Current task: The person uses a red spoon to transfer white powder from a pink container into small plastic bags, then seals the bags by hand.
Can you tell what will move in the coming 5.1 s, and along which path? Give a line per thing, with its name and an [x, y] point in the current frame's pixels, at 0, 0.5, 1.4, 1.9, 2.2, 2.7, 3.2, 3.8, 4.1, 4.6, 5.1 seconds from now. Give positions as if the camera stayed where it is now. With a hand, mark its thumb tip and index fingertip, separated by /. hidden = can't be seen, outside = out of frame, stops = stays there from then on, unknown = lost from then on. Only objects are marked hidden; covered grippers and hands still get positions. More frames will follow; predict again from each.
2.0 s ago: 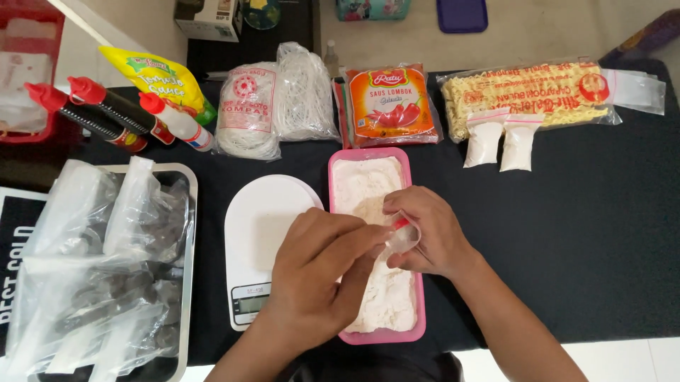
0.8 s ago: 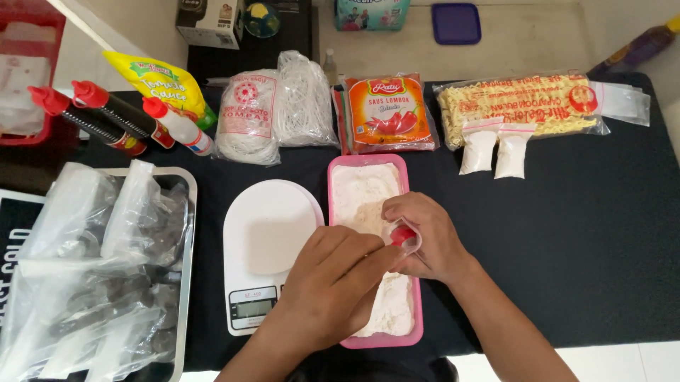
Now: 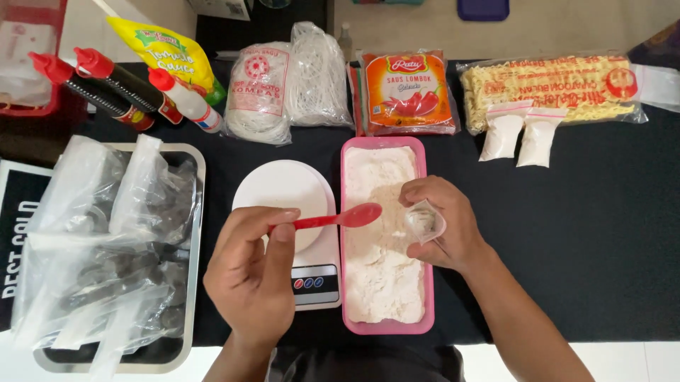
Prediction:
red plastic spoon: [338, 219] [350, 251] [343, 222] [420, 218] [421, 221] [420, 224] [421, 223] [344, 244] [352, 258] [351, 260] [346, 222]
left hand: [282, 224]/[293, 216] [337, 248]/[344, 242] [288, 207]/[299, 202] [403, 242]/[424, 233] [412, 244]/[430, 237] [409, 248]/[426, 240] [401, 246]/[419, 236] [314, 238]/[322, 233] [339, 256]/[347, 249] [337, 253]/[343, 248] [293, 209]/[303, 205]
right hand: [410, 254]/[409, 199] [410, 257]/[410, 202] [403, 260]/[407, 200] [402, 257]/[409, 201] [404, 238]/[408, 202] [401, 245]/[408, 202] [402, 253]/[408, 202] [405, 255]/[406, 201] [405, 255]/[408, 199] [406, 257]/[408, 200] [400, 259]/[406, 200]

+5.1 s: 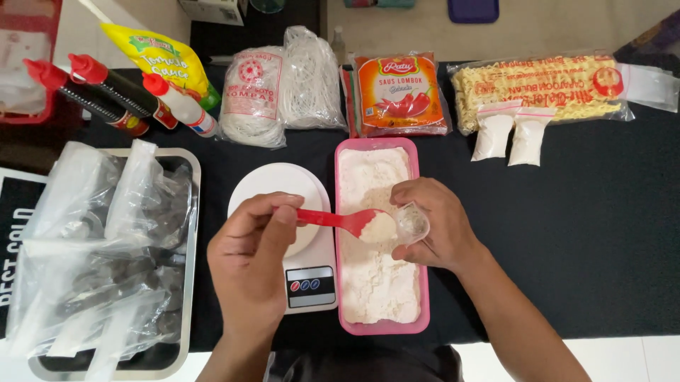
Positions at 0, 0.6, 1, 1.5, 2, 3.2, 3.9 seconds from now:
red plastic spoon: [340, 221] [414, 220] [412, 218] [412, 221] [374, 236] [351, 251] [372, 218]
left hand: [287, 209]/[297, 205] [386, 241]/[406, 232] [392, 239]/[416, 234] [394, 242]/[421, 236] [325, 259]/[329, 247] [334, 248]/[338, 240] [340, 210]/[346, 206]
right hand: [394, 258]/[399, 199] [394, 253]/[401, 202] [392, 242]/[401, 201] [400, 245]/[404, 201] [402, 251]/[403, 196] [405, 254]/[404, 196] [395, 259]/[399, 200]

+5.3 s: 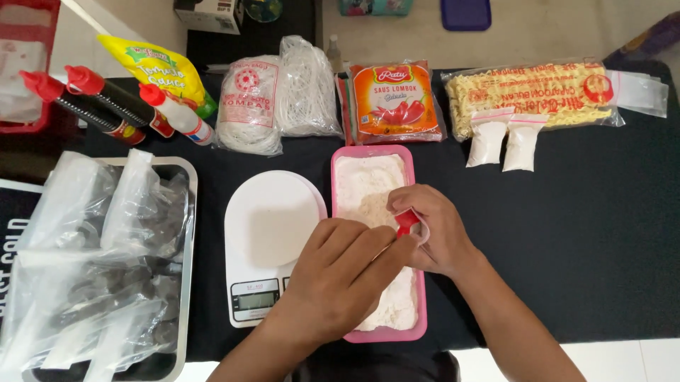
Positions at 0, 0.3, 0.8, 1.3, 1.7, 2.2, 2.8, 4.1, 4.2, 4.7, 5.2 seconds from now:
red plastic spoon: [406, 223] [396, 230] [363, 237] [359, 245] [358, 246] [345, 243] [314, 223] [404, 231] [403, 231] [385, 238] [331, 208]
small clear plastic bag: [414, 228] [411, 229] [411, 227] [412, 230] [404, 233] [401, 233] [398, 232] [408, 234] [407, 231] [405, 233] [426, 227]
left hand: [394, 244]/[413, 239] [369, 258]/[384, 249] [344, 242]/[354, 235] [346, 244]/[352, 238] [348, 245]/[352, 237] [328, 235]/[336, 228] [262, 208]/[274, 205] [396, 257]/[405, 247] [390, 258]/[406, 247] [362, 254]/[361, 247] [305, 206]/[304, 196]
right hand: [396, 244]/[398, 209] [397, 261]/[399, 207] [399, 258]/[399, 205] [396, 266]/[398, 209] [393, 268]/[390, 211] [396, 262]/[386, 214] [388, 265]/[382, 213] [398, 256]/[386, 219] [396, 256]/[388, 214] [397, 268]/[394, 209] [421, 253]/[407, 206]

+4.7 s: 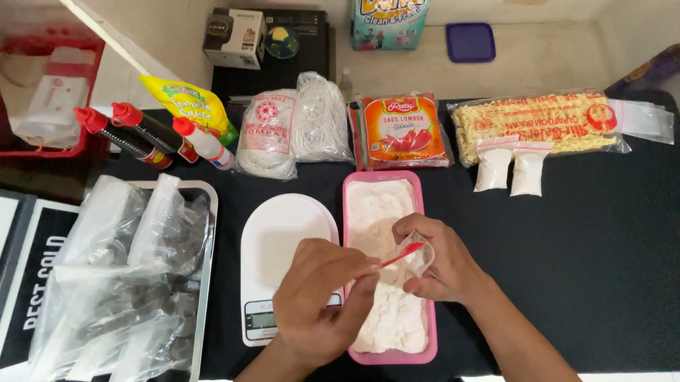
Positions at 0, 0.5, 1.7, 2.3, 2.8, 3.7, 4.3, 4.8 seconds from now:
red plastic spoon: [394, 259] [343, 229] [349, 248] [369, 241] [417, 256] [423, 253] [395, 266] [356, 253]
small clear plastic bag: [414, 255] [434, 249] [429, 258] [415, 257] [417, 259] [425, 256] [422, 255] [429, 251]
left hand: [373, 274]/[372, 267] [319, 227]/[318, 217] [323, 236]/[329, 233] [338, 226]/[342, 220] [407, 279]/[417, 272] [423, 285]/[427, 280] [356, 297]/[358, 286] [340, 250]/[341, 241]
right hand: [407, 289]/[403, 231] [429, 274]/[416, 228] [417, 290]/[414, 236] [399, 293]/[399, 235] [396, 276]/[403, 241] [405, 276]/[409, 237] [408, 285]/[407, 234] [418, 281]/[416, 230]

